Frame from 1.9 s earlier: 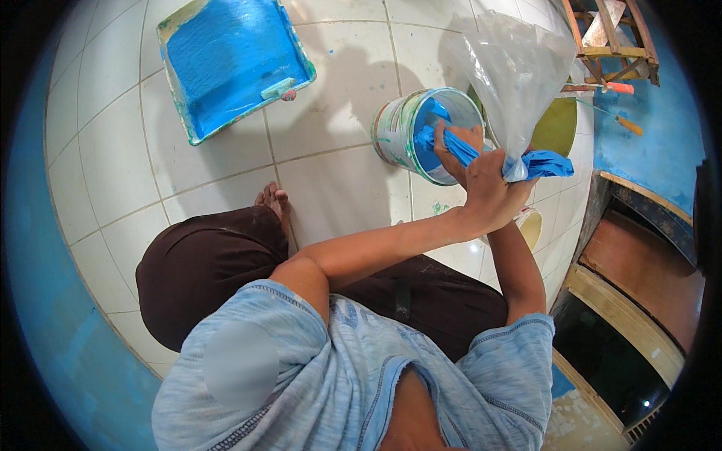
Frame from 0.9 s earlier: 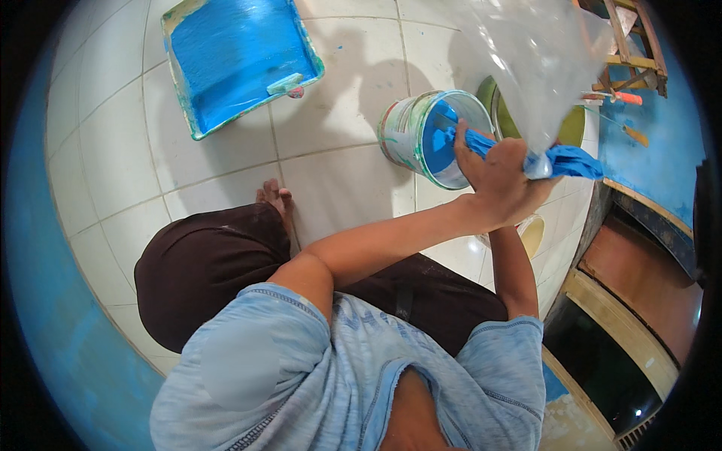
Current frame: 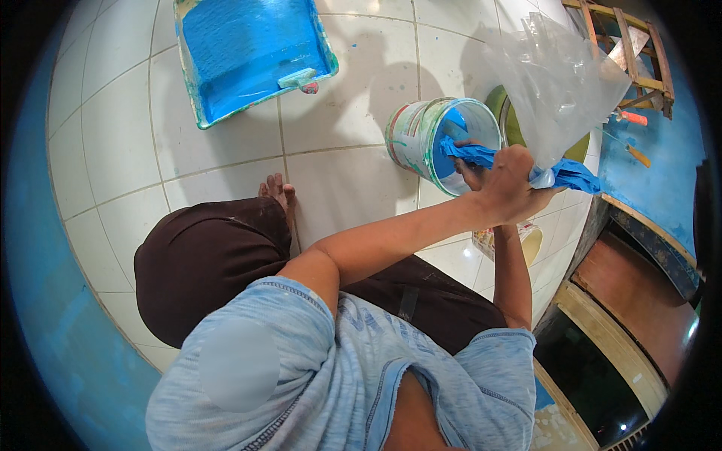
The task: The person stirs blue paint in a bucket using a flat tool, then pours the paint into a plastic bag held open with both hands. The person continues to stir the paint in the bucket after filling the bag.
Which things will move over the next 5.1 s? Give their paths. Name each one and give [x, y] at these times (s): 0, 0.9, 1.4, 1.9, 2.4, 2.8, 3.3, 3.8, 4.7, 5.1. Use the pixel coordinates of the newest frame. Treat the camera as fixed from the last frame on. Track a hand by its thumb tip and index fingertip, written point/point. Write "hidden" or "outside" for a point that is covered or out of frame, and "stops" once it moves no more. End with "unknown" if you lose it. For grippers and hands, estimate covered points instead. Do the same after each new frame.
blue paint-coated and clear plastic bag bundle: [541, 174] [539, 183] [542, 192] [541, 183] [540, 189] [537, 183] [528, 172] [523, 165] [472, 122] [444, 84]
left hand: [554, 190]/[552, 161] [551, 202]/[552, 167] [552, 207]/[554, 177] [551, 205]/[555, 170] [547, 202]/[550, 170] [550, 189]/[542, 168] [538, 182]/[540, 156] [536, 175]/[536, 149] [497, 122]/[485, 112] [492, 97]/[488, 91]
right hand: [464, 154]/[466, 152] [453, 155]/[457, 151] [453, 156]/[459, 149] [451, 151]/[457, 144] [446, 152]/[452, 147] [449, 151]/[452, 143] [447, 151]/[449, 142] [445, 149]/[447, 141] [422, 150]/[423, 143] [419, 155]/[420, 147]

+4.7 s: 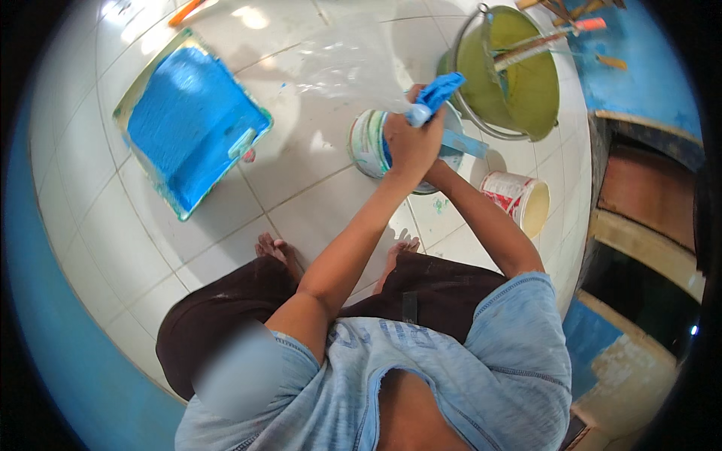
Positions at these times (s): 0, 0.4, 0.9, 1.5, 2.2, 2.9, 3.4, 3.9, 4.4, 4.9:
blue paint-coated and clear plastic bag bundle: [422, 109] [371, 86] [342, 65] [314, 62] [357, 71] outside outside [307, 4] stops
left hand: [441, 102]/[427, 97] [421, 81]/[416, 76] [371, 45]/[369, 41] [338, 65]/[314, 47] [343, 59]/[340, 54] [322, 6]/[334, 17] outside/[311, 17] outside outside [335, 1]/outside
right hand: [389, 155]/[388, 147] [389, 160]/[388, 151] [402, 157]/[402, 150] [406, 140]/[409, 138] [444, 138]/[444, 136] [403, 159]/[396, 148] [503, 91]/[500, 92] [466, 122]/[467, 118] [470, 115]/[471, 112] [477, 106]/[475, 101]

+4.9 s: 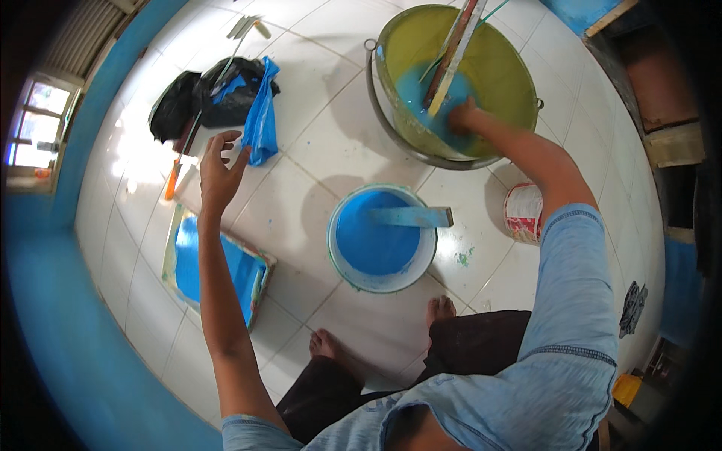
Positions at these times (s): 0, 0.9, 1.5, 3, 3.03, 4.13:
flat paint stirring stick: [411, 216] [411, 216] [388, 216] [397, 231] stops
left hand: [248, 149]/[238, 135] [291, 217]/[300, 203] [293, 219]/[308, 198] stops
right hand: [461, 129]/[459, 123] [466, 126]/[467, 112] [381, 230]/[378, 211] [408, 254]/[397, 241] stops

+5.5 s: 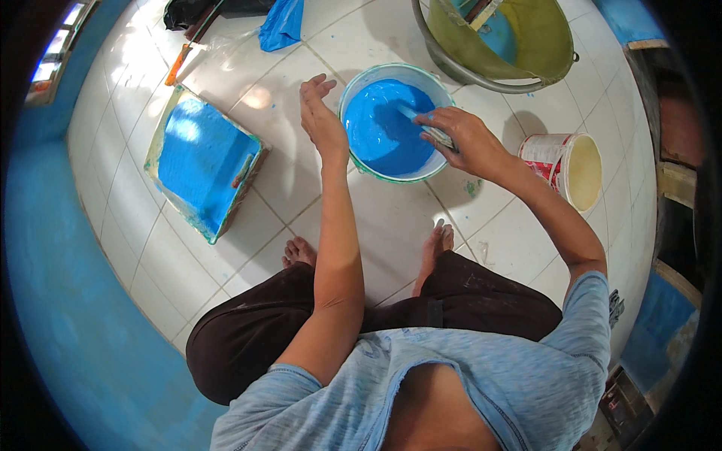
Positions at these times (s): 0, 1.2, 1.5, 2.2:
flat paint stirring stick: [425, 125] [422, 119] [438, 135] [435, 149]
right hand: [427, 139]/[416, 122] [439, 134]/[420, 119] [432, 144]/[428, 134] [432, 154]/[426, 143]

